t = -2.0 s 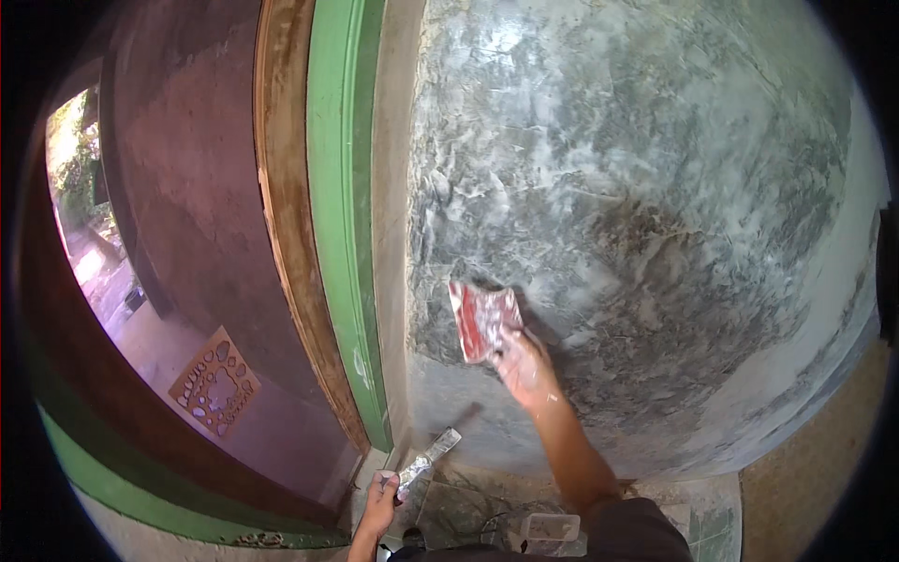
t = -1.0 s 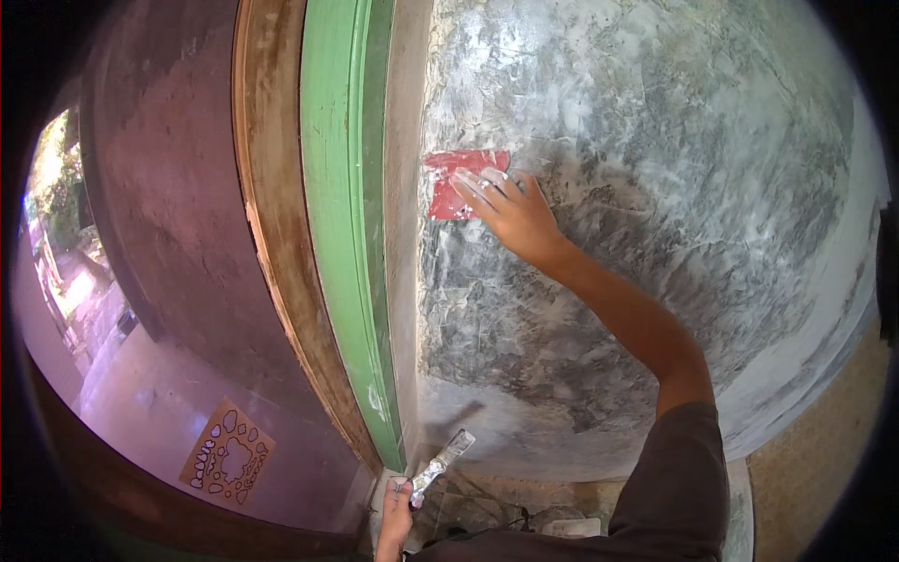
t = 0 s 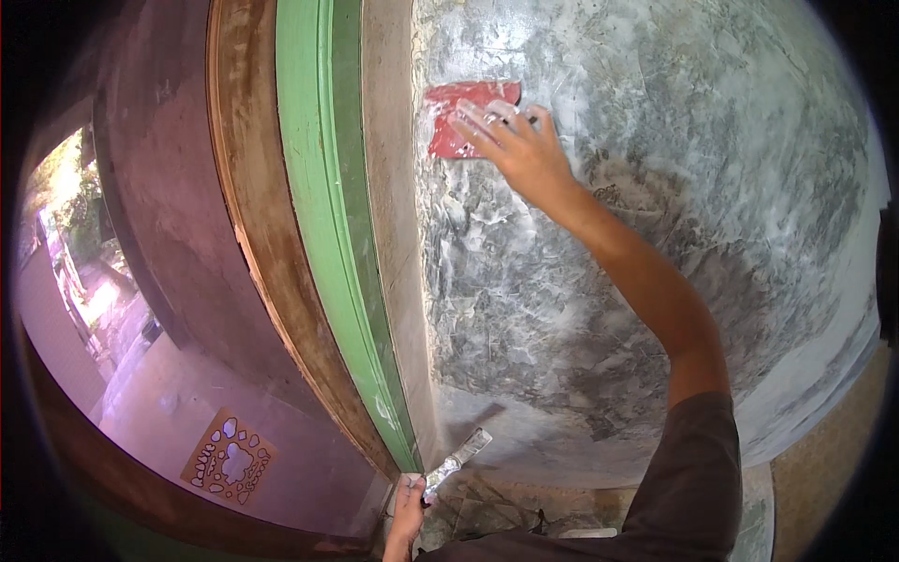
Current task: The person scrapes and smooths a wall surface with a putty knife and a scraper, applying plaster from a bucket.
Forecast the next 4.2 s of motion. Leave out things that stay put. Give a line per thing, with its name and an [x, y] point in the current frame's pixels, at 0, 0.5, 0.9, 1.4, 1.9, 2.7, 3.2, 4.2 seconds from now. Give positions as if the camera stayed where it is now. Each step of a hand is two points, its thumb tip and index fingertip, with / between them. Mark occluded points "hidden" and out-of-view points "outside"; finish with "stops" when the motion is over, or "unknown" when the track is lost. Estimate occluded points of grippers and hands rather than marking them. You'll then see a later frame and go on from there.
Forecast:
red plastic scraper: [469, 118] [467, 130] [456, 212] [456, 213] [458, 240] [462, 187] [461, 211] [454, 187]
right hand: [496, 142]/[460, 118] [511, 159]/[457, 140] [493, 221]/[453, 206] [491, 224]/[444, 208] [491, 240]/[447, 234] [496, 209]/[458, 181] [494, 226]/[451, 208] [490, 208]/[447, 185]

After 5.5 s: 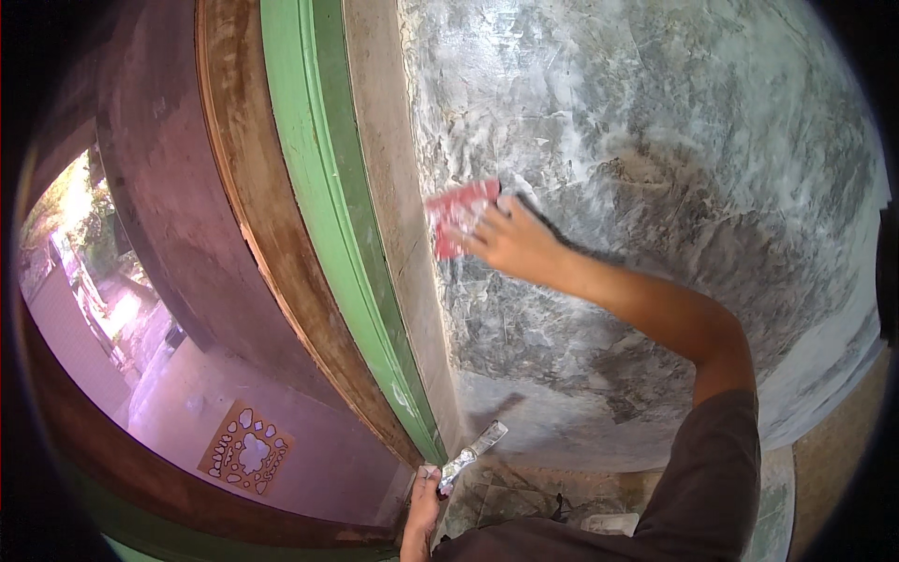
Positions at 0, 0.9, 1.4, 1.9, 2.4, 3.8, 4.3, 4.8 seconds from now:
red plastic scraper: [462, 216] [469, 205] [470, 239] [482, 107] [491, 107] [471, 87] [500, 47] [462, 121]
right hand: [483, 226]/[447, 213] [506, 218]/[463, 201] [500, 252]/[463, 235] [516, 139]/[481, 108] [529, 137]/[484, 110] [503, 125]/[466, 93] [523, 87]/[486, 53] [493, 158]/[458, 129]

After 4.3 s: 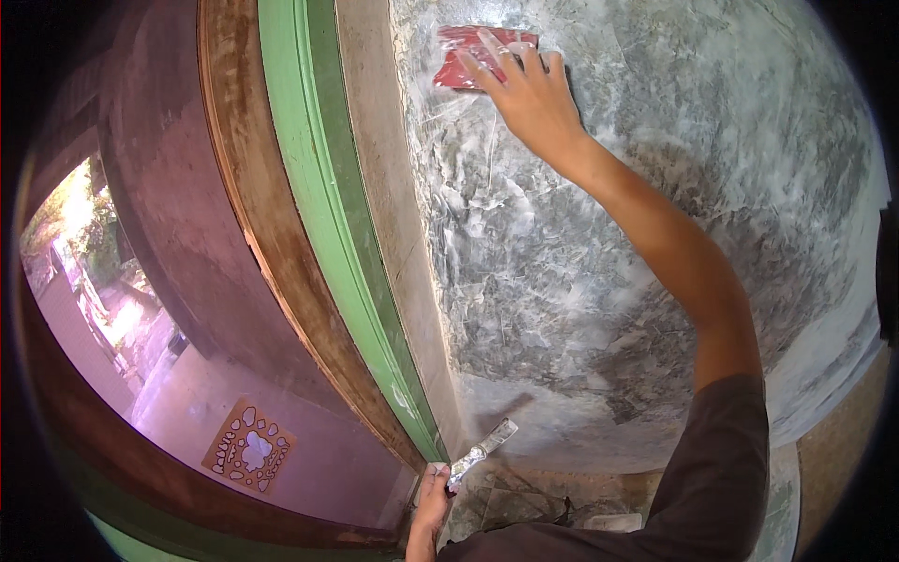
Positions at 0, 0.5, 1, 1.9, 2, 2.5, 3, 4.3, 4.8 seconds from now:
red plastic scraper: [482, 58] [448, 130] [452, 53] [450, 2] [429, 40] outside outside [421, 52] [434, 36]
right hand: [506, 95]/[468, 64] [479, 165]/[444, 138] [490, 79]/[438, 54] [490, 15]/outside [472, 41]/[420, 19] outside outside [457, 49]/[409, 44] [470, 45]/[427, 24]

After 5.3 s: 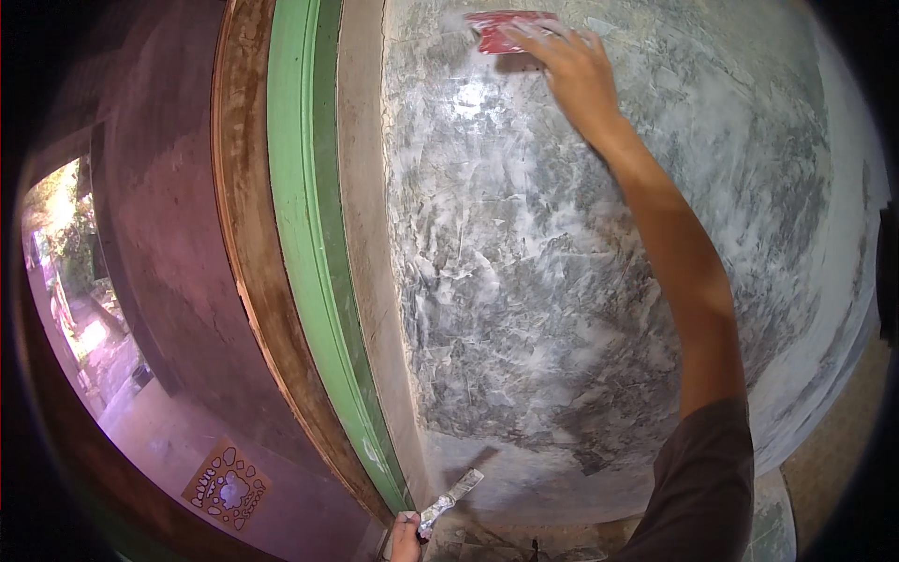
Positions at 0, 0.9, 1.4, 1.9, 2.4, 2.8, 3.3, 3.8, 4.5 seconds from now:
red plastic scraper: [510, 31] [544, 43] [543, 26] [548, 38] [532, 61] [532, 52] [548, 43] [545, 35] [568, 64]
metal putty knife: [448, 500] [458, 502] [457, 504] [462, 502] [468, 483] [488, 473] [475, 484] [483, 489] [475, 487]
left hand: [409, 519]/[423, 519] [418, 517]/[433, 521] [415, 521]/[429, 519] [420, 517]/[438, 525] [425, 502]/[437, 506] [447, 496]/[452, 495] [429, 504]/[441, 510] [441, 508]/[449, 510] [431, 505]/[445, 510]
right hand: [556, 57]/[510, 35] [588, 59]/[546, 40] [570, 12]/[569, 7] [581, 21]/[573, 13] [579, 82]/[544, 58] [560, 80]/[541, 48] [552, 76]/[550, 69] [548, 68]/[544, 54] [621, 77]/[572, 58]

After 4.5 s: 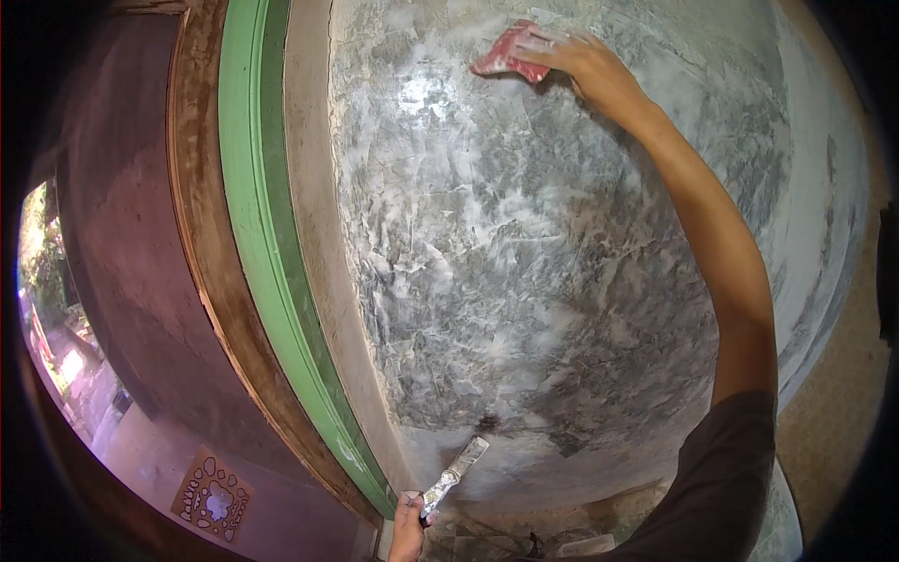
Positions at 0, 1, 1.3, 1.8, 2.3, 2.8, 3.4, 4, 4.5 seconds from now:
red plastic scraper: [515, 53] [497, 68] [524, 16] [535, 17] [493, 21] [448, 33] [380, 66] [372, 92] [390, 119]
metal putty knife: [452, 476] [464, 474] [464, 470] [461, 473] [453, 473] [451, 474] [446, 474] [426, 481] [427, 497]
left hand: [411, 497]/[426, 502] [420, 492]/[436, 495] [423, 489]/[436, 493] [419, 491]/[434, 496] [409, 496]/[424, 500] [417, 497]/[423, 497] [406, 499]/[424, 502] [392, 507]/[407, 512] [390, 521]/[404, 524]
right hand: [569, 63]/[519, 47] [537, 103]/[502, 64] [546, 62]/[523, 20] [528, 43]/[522, 9] [485, 50]/[468, 20] [454, 67]/[430, 45] [408, 90]/[366, 81] [398, 99]/[359, 90] [429, 135]/[386, 116]

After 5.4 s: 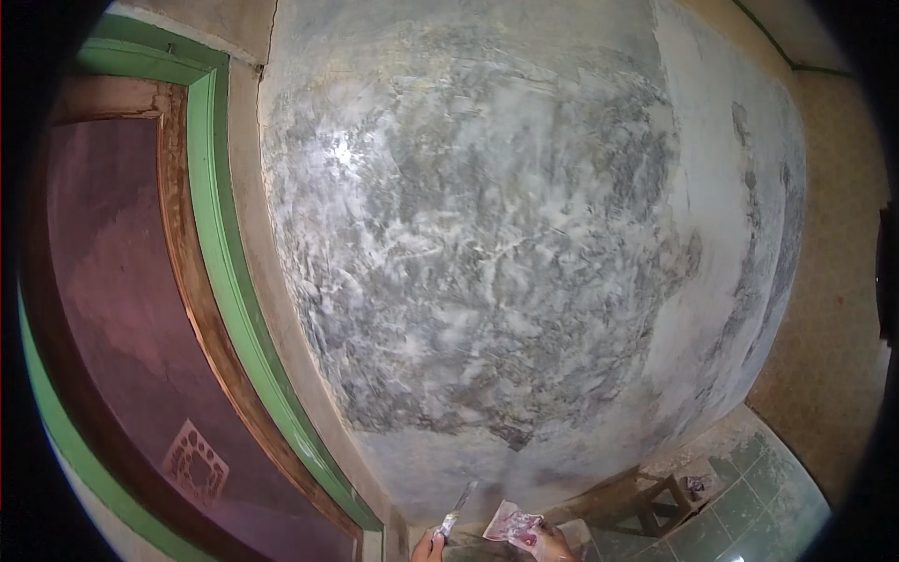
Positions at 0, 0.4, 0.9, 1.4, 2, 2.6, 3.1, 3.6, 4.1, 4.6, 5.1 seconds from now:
red plastic scraper: [515, 527] outside outside outside [632, 507] [587, 520] [575, 525] [515, 550] [531, 545] [475, 552] [382, 526]
metal putty knife: [454, 514] outside outside outside outside outside outside outside outside outside outside
clear rectangular plastic tub: [570, 535] [570, 535] [570, 535] [570, 535] [570, 535] [570, 535] [550, 548] outside outside outside [376, 548]
plaster-stained bucket: hidden [549, 559] [549, 559] [549, 559] [549, 559] [549, 559] [540, 558] outside outside stops
left hand: [441, 540]/[440, 531] outside outside outside outside outside outside outside outside outside outside
right hand: [530, 526]/[522, 523] outside/[601, 559] outside outside [637, 517]/[630, 516] [592, 523]/[585, 528] [580, 529]/[574, 532] [523, 552]/[517, 555] [535, 548]/[529, 551] [486, 551]/[483, 551] [392, 523]/[390, 524]

